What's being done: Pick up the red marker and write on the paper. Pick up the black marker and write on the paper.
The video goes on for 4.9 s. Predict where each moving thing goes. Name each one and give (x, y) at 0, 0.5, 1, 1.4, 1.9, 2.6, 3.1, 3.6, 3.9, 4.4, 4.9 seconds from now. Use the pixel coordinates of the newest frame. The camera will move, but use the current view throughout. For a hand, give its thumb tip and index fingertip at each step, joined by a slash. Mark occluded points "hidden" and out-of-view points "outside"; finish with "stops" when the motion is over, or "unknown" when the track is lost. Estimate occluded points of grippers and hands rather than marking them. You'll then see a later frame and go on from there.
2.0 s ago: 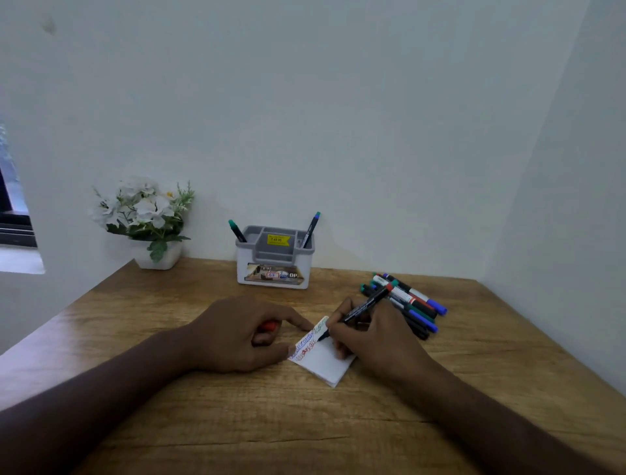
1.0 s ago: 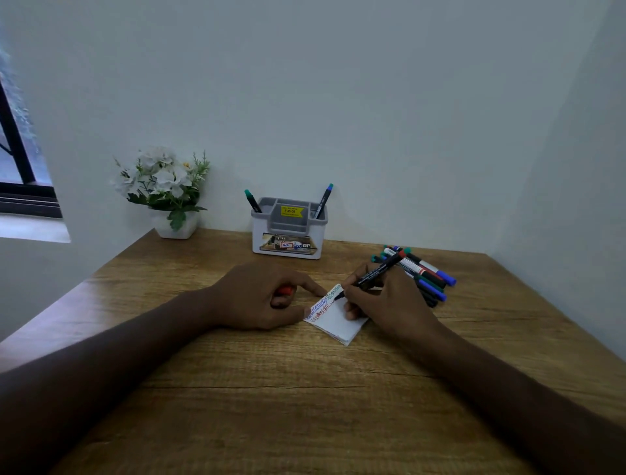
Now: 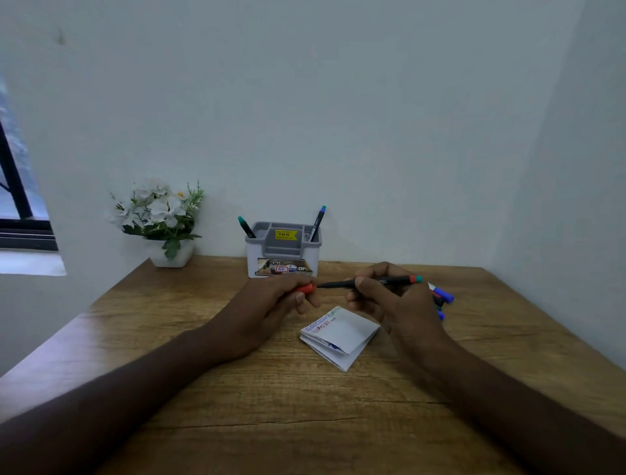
red marker: (372, 282) (350, 295) (328, 265) (252, 176) (253, 200) (256, 233) stops
red marker cap: (305, 289) (314, 296) (307, 286) (260, 209) hidden hidden hidden hidden hidden hidden hidden
black marker: hidden hidden hidden hidden hidden (384, 293) (353, 287) (346, 291) (349, 287) (374, 274) (373, 293)
black marker cap: hidden hidden hidden hidden hidden hidden (331, 321) (317, 296) (310, 306) (297, 324) (296, 323)
left hand: (300, 292)/(319, 279) (317, 301)/(320, 287) (313, 287)/(316, 274) (261, 186)/(257, 183) (271, 211)/(258, 191) (323, 335)/(342, 313) (337, 349)/(331, 301) (319, 304)/(321, 302) (327, 299)/(337, 290) (340, 352)/(328, 313) (340, 352)/(324, 314)
right hand: (359, 281)/(356, 280) (333, 298)/(333, 288) (328, 297)/(340, 277) (333, 303)/(334, 303) (341, 298)/(339, 300) (399, 296)/(392, 296) (343, 287)/(344, 291) (337, 294)/(327, 291) (337, 290)/(321, 291) (355, 285)/(353, 277) (343, 311)/(342, 312)

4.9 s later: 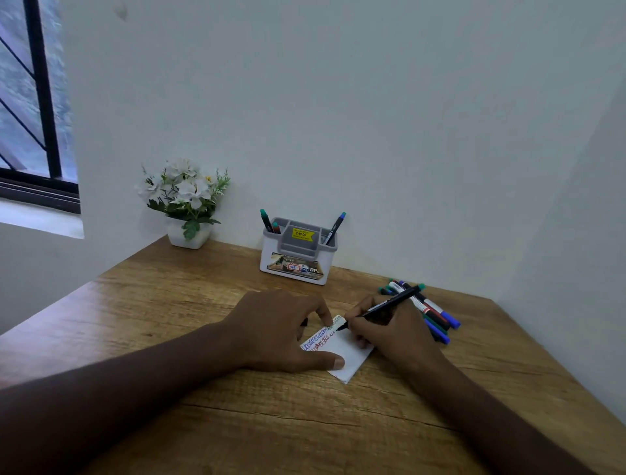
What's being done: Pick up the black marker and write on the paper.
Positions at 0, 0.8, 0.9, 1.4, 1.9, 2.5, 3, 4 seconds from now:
black marker: (383, 307) (381, 306) (376, 306) (380, 306) (379, 304) (383, 301) (382, 301) (404, 294)
black marker cap: (304, 322) (304, 322) (303, 322) (303, 322) (304, 323) (304, 323) (303, 323) (311, 309)
left hand: (345, 358)/(331, 318) (345, 358)/(331, 319) (345, 358)/(332, 318) (345, 358)/(331, 320) (345, 357)/(333, 320) (345, 358)/(331, 319) (344, 357)/(332, 319) (353, 356)/(345, 281)
right hand: (350, 319)/(350, 320) (348, 318)/(347, 321) (345, 317)/(345, 317) (349, 317)/(348, 320) (348, 315)/(348, 316) (354, 312)/(354, 311) (353, 313)/(353, 311) (371, 299)/(373, 294)

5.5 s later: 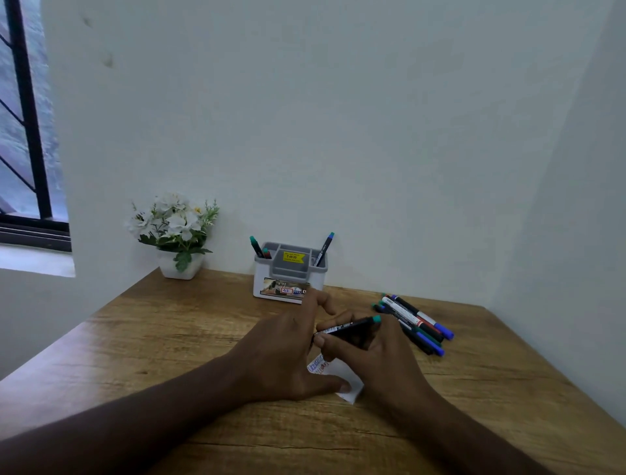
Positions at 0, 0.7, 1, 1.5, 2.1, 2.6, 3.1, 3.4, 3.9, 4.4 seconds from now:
black marker: (344, 328) (373, 247) (333, 226) (322, 252) hidden hidden hidden hidden hidden hidden
black marker cap: hidden (344, 259) (318, 256) hidden hidden hidden hidden hidden hidden hidden
black marker: hidden hidden hidden hidden hidden (371, 319) (366, 322) (359, 320) (341, 304) (338, 303)
left hand: (352, 384)/(339, 309) (345, 370)/(331, 330) (343, 366)/(331, 336) (340, 367)/(329, 339) (328, 352)/(326, 344) (325, 349)/(326, 343) (331, 345)/(331, 329) (330, 342)/(330, 324) (327, 319)/(331, 326) (320, 315)/(328, 316)
right hand: (321, 342)/(338, 322) (368, 245)/(363, 250) (323, 226)/(327, 239) (330, 250)/(341, 250) (390, 324)/(408, 299) (373, 329)/(381, 319) (375, 319)/(375, 317) (369, 317)/(368, 317) (328, 316)/(329, 308) (331, 311)/(322, 304)

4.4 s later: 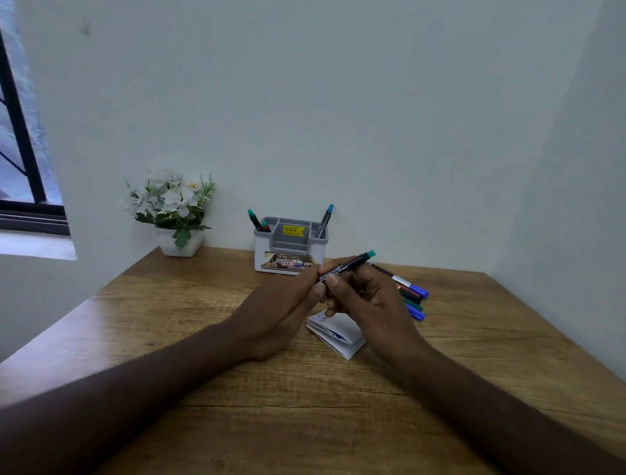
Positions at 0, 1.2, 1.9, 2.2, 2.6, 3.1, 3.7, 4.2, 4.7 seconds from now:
black marker: (339, 271) (382, 296) (370, 302) (372, 302) (373, 303) (373, 300) (376, 298) stops
left hand: (322, 283)/(330, 285) (321, 318)/(330, 307) stops
right hand: (332, 278)/(323, 273) (349, 318)/(343, 315) (336, 323)/(336, 315) (336, 322)/(337, 321) (343, 322)/(340, 320) (342, 317)/(343, 312) (346, 314)/(347, 310) stops

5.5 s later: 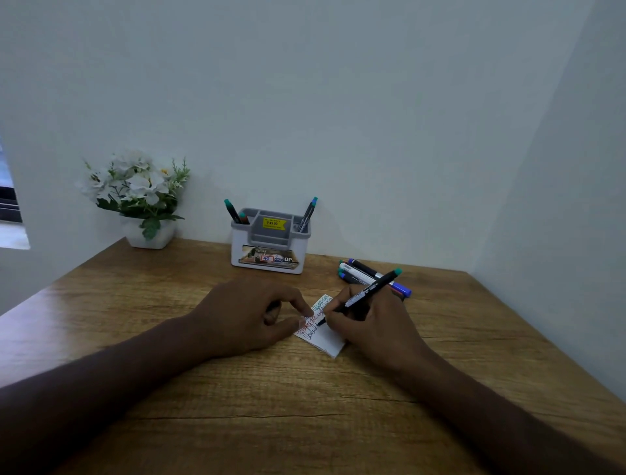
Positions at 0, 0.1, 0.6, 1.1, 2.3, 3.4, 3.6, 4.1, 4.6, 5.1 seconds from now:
black marker: (362, 296) (361, 295) (365, 293) (366, 291) (349, 299) (343, 290) (353, 277) (343, 292) (331, 198) (307, 216)
black marker cap: (273, 306) (273, 306) (273, 305) (272, 306) (277, 306) (299, 297) (309, 281) (304, 304) (305, 217) hidden
folded white paper: (324, 328) (324, 328) (324, 328) (324, 328) (324, 328) (324, 328) (324, 328) (324, 328) (329, 313) (327, 318)
left hand: (305, 321)/(311, 309) (304, 320)/(310, 309) (305, 321)/(311, 309) (306, 319)/(312, 307) (312, 336)/(324, 264) (321, 310)/(327, 261) (313, 286)/(319, 267) (319, 311)/(324, 293) (315, 315)/(310, 307) (310, 313)/(305, 307)
right hand: (327, 310)/(330, 304) (326, 310)/(330, 306) (333, 307)/(333, 308) (336, 304)/(336, 302) (330, 302)/(325, 295) (315, 292)/(328, 273) (334, 283)/(353, 262) (338, 289)/(335, 290) (332, 192)/(331, 198) (351, 243)/(348, 236)

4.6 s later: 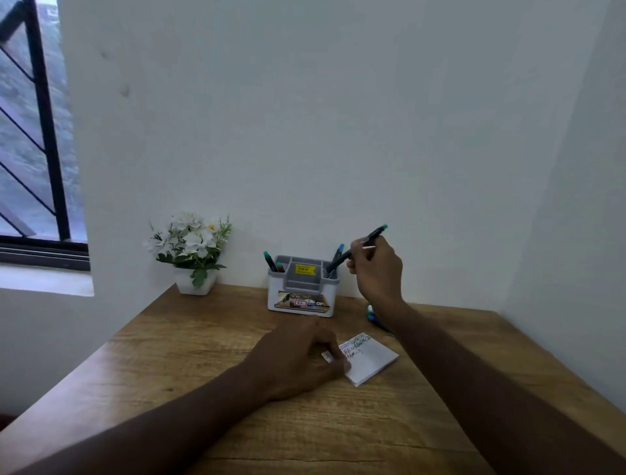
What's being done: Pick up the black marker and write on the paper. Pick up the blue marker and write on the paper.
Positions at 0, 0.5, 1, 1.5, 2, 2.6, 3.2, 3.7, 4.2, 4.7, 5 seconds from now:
black marker: (358, 247) (336, 263) stops
blue marker: hidden (396, 335) (397, 334) (383, 313) (373, 330) (402, 300) (404, 319) (403, 333) stops
blue marker cap: hidden (420, 351) (389, 348) (360, 345) (341, 341) (317, 335) (315, 353) stops
left hand: (349, 360)/(343, 351) (344, 358)/(339, 351) (343, 361)/(344, 356) (354, 358)/(350, 323) (341, 339)/(346, 345) (346, 337)/(345, 322) (349, 364)/(354, 344) stops
right hand: (358, 241)/(358, 246) (379, 288)/(375, 282) (402, 335)/(398, 335) (373, 314)/(368, 312) (351, 333)/(343, 325) (394, 293)/(376, 296) (377, 329)/(374, 330) (373, 340)/(371, 342) stops

